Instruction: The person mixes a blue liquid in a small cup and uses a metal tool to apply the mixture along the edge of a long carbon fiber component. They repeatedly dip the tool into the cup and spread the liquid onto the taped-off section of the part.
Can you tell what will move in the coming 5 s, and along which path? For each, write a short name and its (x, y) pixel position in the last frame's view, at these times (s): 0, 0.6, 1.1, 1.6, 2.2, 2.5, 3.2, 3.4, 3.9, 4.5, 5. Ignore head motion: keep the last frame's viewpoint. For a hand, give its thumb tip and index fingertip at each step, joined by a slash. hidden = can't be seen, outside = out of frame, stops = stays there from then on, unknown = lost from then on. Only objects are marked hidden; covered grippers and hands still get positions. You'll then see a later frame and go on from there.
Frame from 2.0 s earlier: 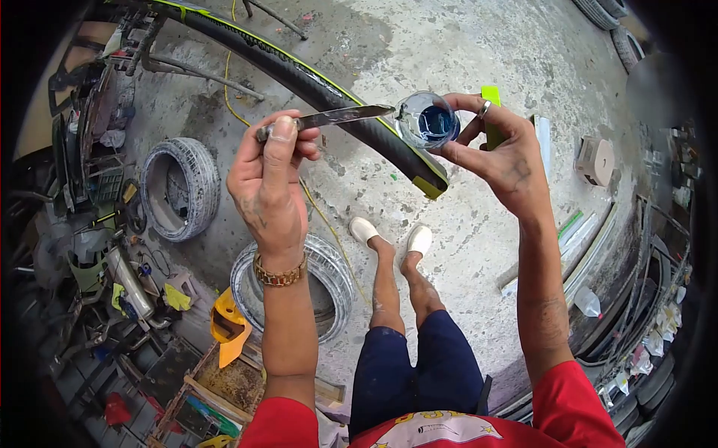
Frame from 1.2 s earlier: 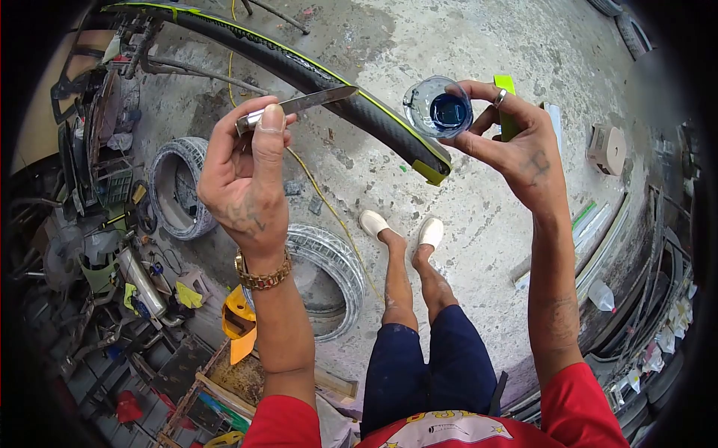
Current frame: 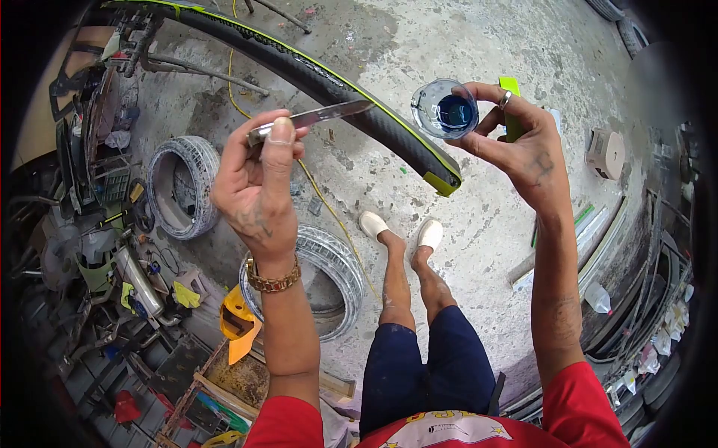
metal knife: (311, 118) (323, 103) (333, 91) (289, 98) (290, 103) (298, 107) (292, 105) (290, 103) (301, 115) (361, 135) (389, 132)
small clear cup with blue base: (445, 110) (422, 92) (388, 89) (411, 86) (417, 89) (418, 90) (421, 91) (420, 90) (429, 96) (447, 117) (462, 135)
neon green tape roll: (513, 104) (492, 79) (470, 51) (480, 73) (484, 81) (485, 82) (488, 82) (487, 81) (496, 87) (518, 102) (539, 117)
right hand: (463, 142)/(463, 105) (439, 118)/(438, 74) (411, 106)/(402, 58) (427, 111)/(425, 69) (430, 117)/(431, 73) (431, 118)/(432, 76) (436, 117)/(436, 77) (435, 118)/(435, 78) (444, 122)/(444, 82) (463, 145)/(460, 101) (481, 156)/(480, 110)

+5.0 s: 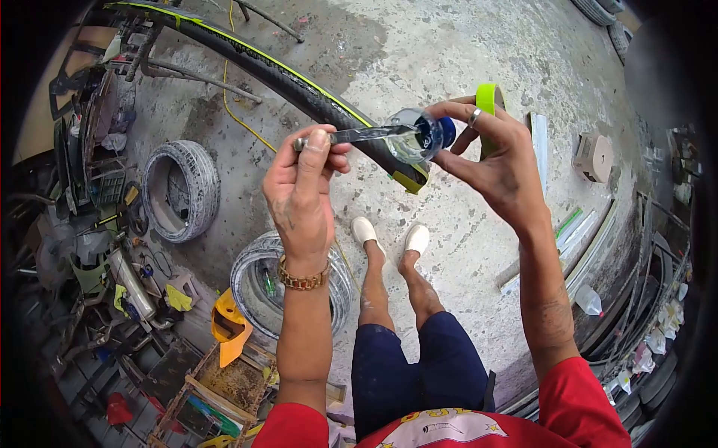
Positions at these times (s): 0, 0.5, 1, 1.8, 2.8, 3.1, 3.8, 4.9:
metal knife: (353, 136) (321, 150) (331, 154) (332, 153) (605, 247) (560, 344) (303, 56) hidden
small clear cup with blue base: (418, 136) (431, 142) (439, 146) (446, 145) (588, 156) (670, 199) (631, 365) hidden
neon green tape roll: (490, 114) (490, 135) (498, 140) (504, 138) (632, 154) (685, 218) (630, 390) hidden
left hand: (313, 136)/(326, 127) (285, 158)/(292, 144) (308, 163)/(300, 147) (310, 167)/(301, 145) (518, 327)/(591, 311) (476, 435)/(514, 366) (311, 34)/(314, 52) unknown
right hand: (437, 153)/(433, 112) (444, 169)/(442, 130) (453, 175)/(454, 138) (457, 172)/(458, 133) (593, 200)/(598, 141) (667, 246)/(666, 196) (618, 380)/(634, 356) unknown

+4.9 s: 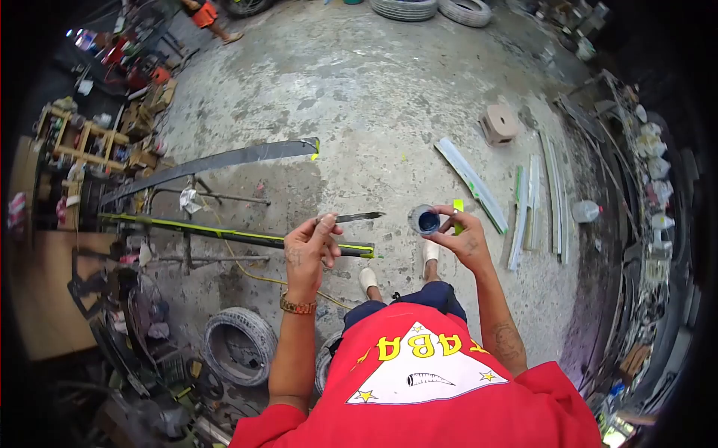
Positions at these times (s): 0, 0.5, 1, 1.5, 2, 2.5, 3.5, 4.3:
metal knife: (351, 217) (404, 218) (379, 283) (337, 296) (325, 269) (330, 263) stops
small clear cup with blue base: (425, 221) (424, 210) (398, 261) (376, 253) (379, 217) (383, 213) (385, 211) (378, 212)
neon green tape roll: (459, 213) (448, 175) (410, 222) (393, 231) (392, 195) (396, 191) (398, 190) (389, 190)
left hand: (328, 219)/(335, 217) (398, 224)/(395, 222) (364, 299)/(367, 293) (324, 306)/(329, 302) (317, 275)/(321, 274) (324, 266)/(326, 266) stops
right hand: (430, 239)/(433, 214) (439, 216)/(427, 196) (410, 266)/(393, 251) (390, 264)/(377, 246) (393, 224)/(380, 211) (395, 219)/(382, 207) (397, 217)/(386, 205) (390, 218)/(379, 207)

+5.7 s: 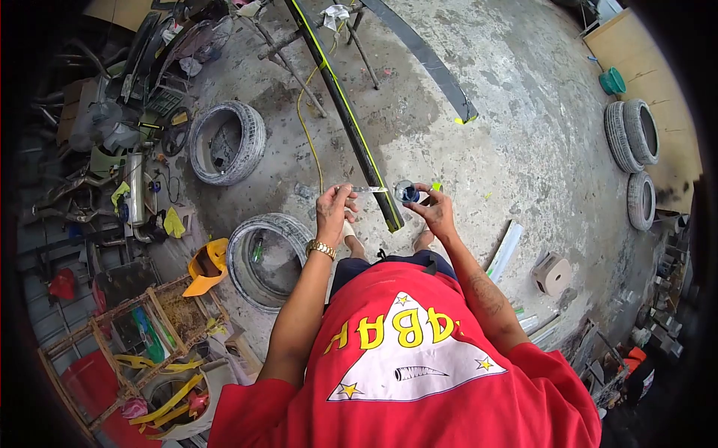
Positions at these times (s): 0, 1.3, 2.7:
small clear cup with blue base: (407, 193) (434, 206) (432, 206)
neon green tape roll: (436, 192) (460, 210) (459, 209)
right hand: (407, 206)/(412, 187) (433, 220)/(441, 203) (431, 220)/(438, 203)

